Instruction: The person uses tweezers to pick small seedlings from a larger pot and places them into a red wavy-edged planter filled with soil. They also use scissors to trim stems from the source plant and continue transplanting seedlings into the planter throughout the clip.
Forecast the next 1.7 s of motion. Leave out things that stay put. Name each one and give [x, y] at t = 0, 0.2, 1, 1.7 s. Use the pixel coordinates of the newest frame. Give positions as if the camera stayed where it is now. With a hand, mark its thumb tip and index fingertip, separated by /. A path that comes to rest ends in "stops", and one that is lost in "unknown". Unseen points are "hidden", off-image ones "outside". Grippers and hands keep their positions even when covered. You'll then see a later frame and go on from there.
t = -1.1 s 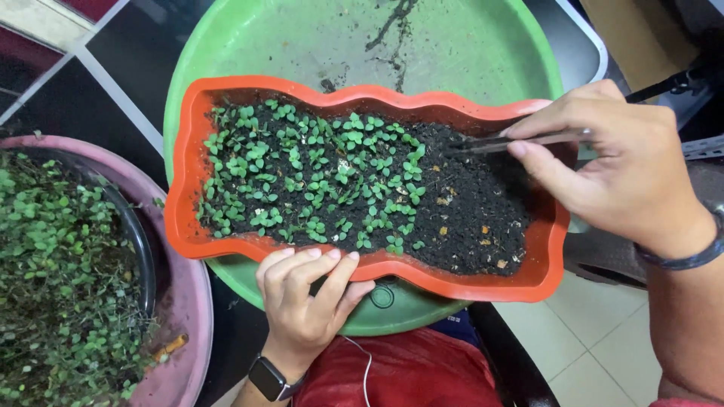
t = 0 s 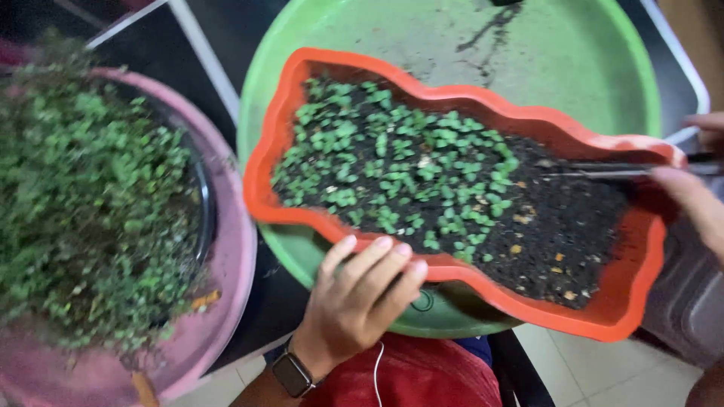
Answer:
left hand: [411, 297]/[419, 270] [362, 352]/[346, 338] [111, 339]/[68, 327] [108, 311]/[115, 301]

